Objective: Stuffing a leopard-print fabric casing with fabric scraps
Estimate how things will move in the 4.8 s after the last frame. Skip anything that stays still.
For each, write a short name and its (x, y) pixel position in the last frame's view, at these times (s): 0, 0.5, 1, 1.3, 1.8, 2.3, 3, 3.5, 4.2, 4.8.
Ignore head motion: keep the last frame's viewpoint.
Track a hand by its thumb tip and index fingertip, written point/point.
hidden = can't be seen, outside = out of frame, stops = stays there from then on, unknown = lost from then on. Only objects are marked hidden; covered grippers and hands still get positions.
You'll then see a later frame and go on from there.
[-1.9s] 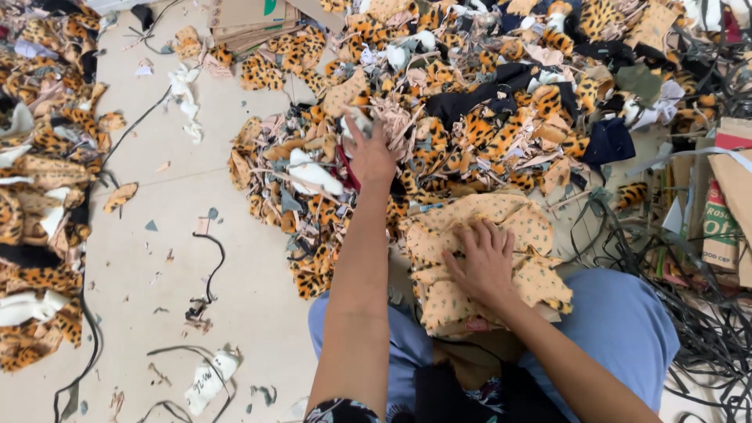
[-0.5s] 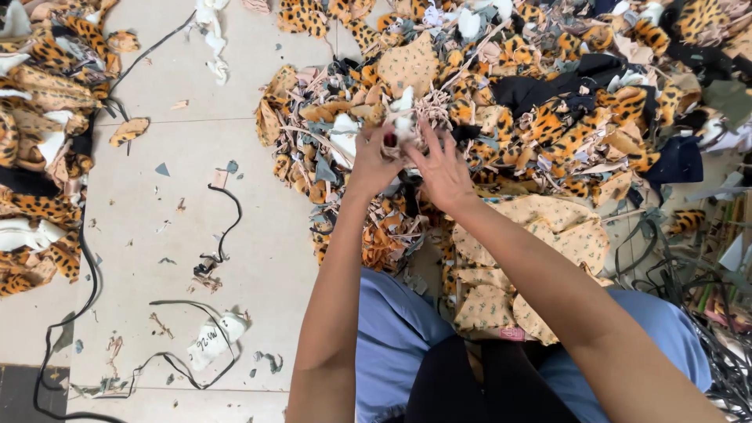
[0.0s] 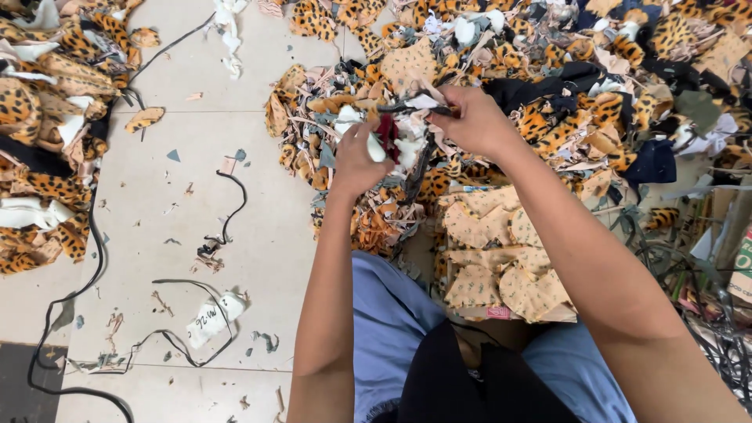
bunch of pink strips and black scraps: (421, 107) (510, 153) (525, 228) (518, 228) (533, 227) (523, 232) (534, 230) (539, 230) (547, 231) (524, 228)
left hand: (393, 164)/(378, 121) (494, 196)/(460, 200) (495, 239)/(509, 211) (504, 195)/(504, 191) (563, 172)/(566, 166) (488, 240)/(491, 229) (517, 246)/(521, 231) (536, 209)/(542, 208) (525, 245)/(530, 239) (518, 244)/(519, 236)
right hand: (426, 121)/(430, 112) (547, 158)/(537, 149) (563, 228)/(539, 208) (553, 242)/(539, 216) (549, 254)/(538, 230) (545, 252)/(542, 226) (563, 255)/(559, 231) (558, 256)/(563, 235) (559, 241)/(570, 206) (523, 239)/(538, 210)

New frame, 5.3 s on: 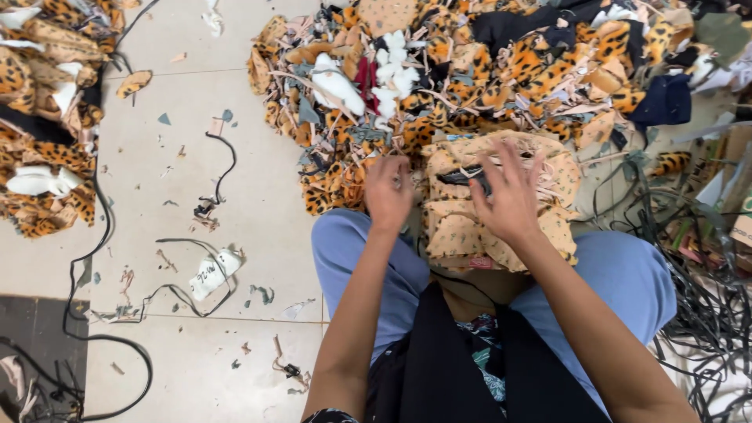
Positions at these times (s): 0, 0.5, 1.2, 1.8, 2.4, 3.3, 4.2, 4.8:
bunch of orange fabric scraps: (350, 183) (351, 178) (307, 165) (362, 160) (369, 162) (526, 195) (527, 203) (524, 212)
left hand: (406, 166)/(409, 160) (342, 175)/(340, 167) (306, 159)/(304, 151) (350, 177)/(346, 156) (388, 189)/(374, 145) (481, 205)/(491, 183) (514, 220)/(520, 213) (519, 217)/(536, 190)
right hand: (468, 180)/(477, 154) (356, 206)/(352, 168) (332, 172)/(315, 154) (370, 181)/(378, 155) (371, 177)/(357, 164) (521, 218)/(535, 190) (543, 205)/(546, 188) (510, 222)/(524, 186)

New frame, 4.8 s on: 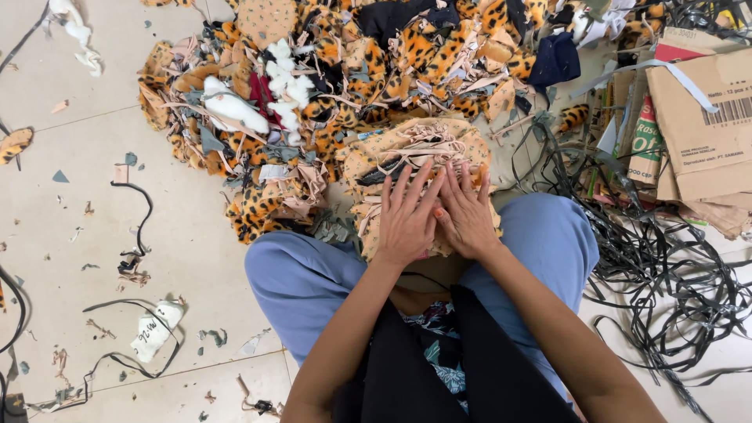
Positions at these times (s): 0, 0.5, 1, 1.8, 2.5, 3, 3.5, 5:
bunch of pink, grey and leopard scraps: (305, 186) (305, 186) (305, 186) (305, 186) (296, 161) (265, 154) (301, 157) (393, 160)
left hand: (437, 203)/(445, 174) (440, 200)/(443, 172) (438, 210)/(441, 180) (409, 210)/(409, 193) (301, 168)/(281, 136) (232, 141)/(234, 141) (264, 144)/(266, 149) (375, 122)/(376, 126)
right hand: (433, 209)/(439, 171) (460, 182)/(488, 155) (429, 171)/(441, 136) (402, 183)/(400, 151) (324, 179)/(292, 144) (280, 140)/(276, 130) (323, 145)/(321, 131) (410, 176)/(420, 136)

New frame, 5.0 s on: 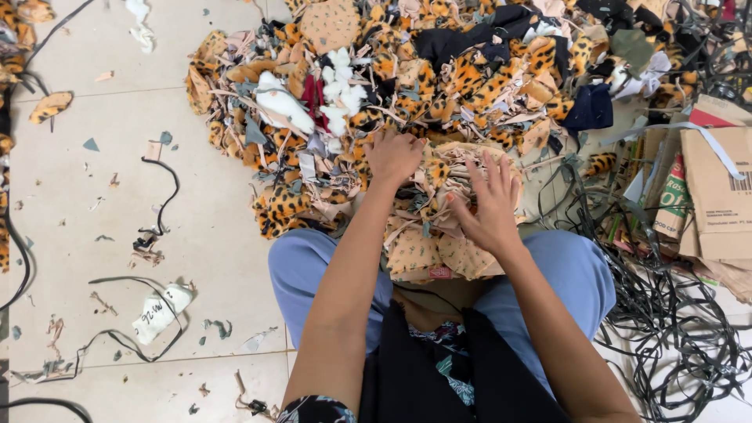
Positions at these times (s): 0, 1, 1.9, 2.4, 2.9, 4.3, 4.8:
bunch of pink, grey and leopard scraps: (428, 179) (428, 187) (434, 191) (411, 189) stops
fluffy white fabric strip: (341, 90) (341, 90) (341, 90) (341, 90) (341, 90) (318, 61) (343, 120)
left hand: (419, 140)/(417, 143) (426, 191)/(428, 185) (433, 192)/(441, 174) (403, 202)/(412, 196) (330, 156)/(299, 135) (313, 109)/(282, 59) (293, 144)/(286, 125)
right hand: (450, 196)/(464, 160) (430, 194)/(435, 160) (440, 207)/(448, 168) (440, 200)/(451, 163) (343, 191)/(334, 169) (320, 61)/(309, 41) (381, 108)/(382, 108)

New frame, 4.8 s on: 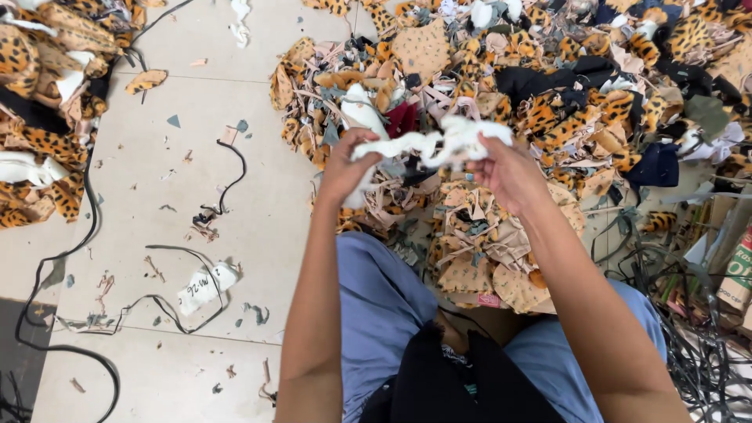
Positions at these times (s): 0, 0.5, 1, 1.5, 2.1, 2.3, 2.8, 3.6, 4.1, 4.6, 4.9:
fluffy white fabric strip: (432, 143) (460, 189) (477, 204) (491, 229) (518, 268) (516, 270) (514, 271) (492, 275) (504, 276) (508, 275) (509, 271)
left hand: (383, 157)/(380, 139) (444, 218)/(438, 192) (487, 204)/(486, 194) (500, 266)/(495, 230) (485, 282)/(500, 250) (493, 287)/(510, 254) (502, 280)/(511, 276) (463, 269)/(460, 253) (482, 294)/(481, 274) (496, 278)/(510, 260) (503, 277)/(505, 248)
right hand: (480, 139)/(475, 139) (476, 173)/(467, 180) (464, 236)/(476, 195) (507, 230)/(498, 215) (536, 282)/(545, 276) (553, 278)/(571, 273) (521, 280)/(535, 252) (495, 280)/(509, 246) (488, 281)/(512, 242) (500, 272)/(513, 236) (502, 255)/(500, 227)

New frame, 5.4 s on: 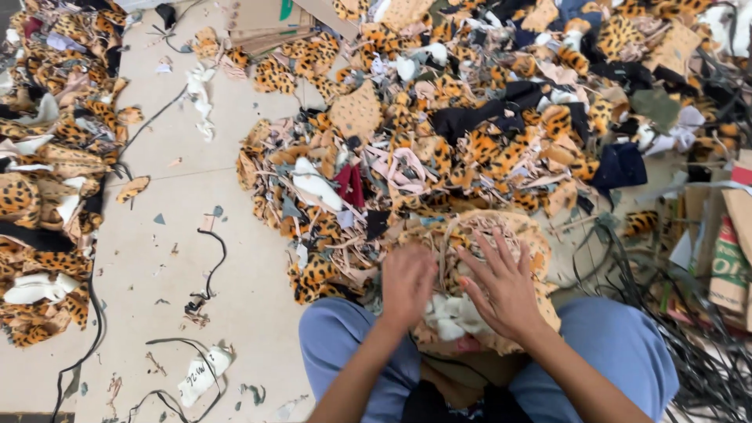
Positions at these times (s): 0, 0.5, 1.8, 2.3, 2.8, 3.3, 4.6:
leopard-print piece with beige backing: (356, 112) (358, 119) (423, 209) (440, 240) (439, 244) (437, 237) (445, 236)
left hand: (434, 265)/(436, 262) (360, 134)/(348, 137) (408, 220)/(412, 220) (418, 269)/(427, 257) (429, 261)/(435, 248) (452, 257)/(450, 231) (466, 275)/(455, 243)
right hand: (461, 281)/(454, 252) (379, 176)/(374, 149) (457, 215)/(450, 204) (478, 241)/(463, 239) (466, 243)/(459, 217) (459, 258)/(456, 231) (466, 258)/(467, 232)

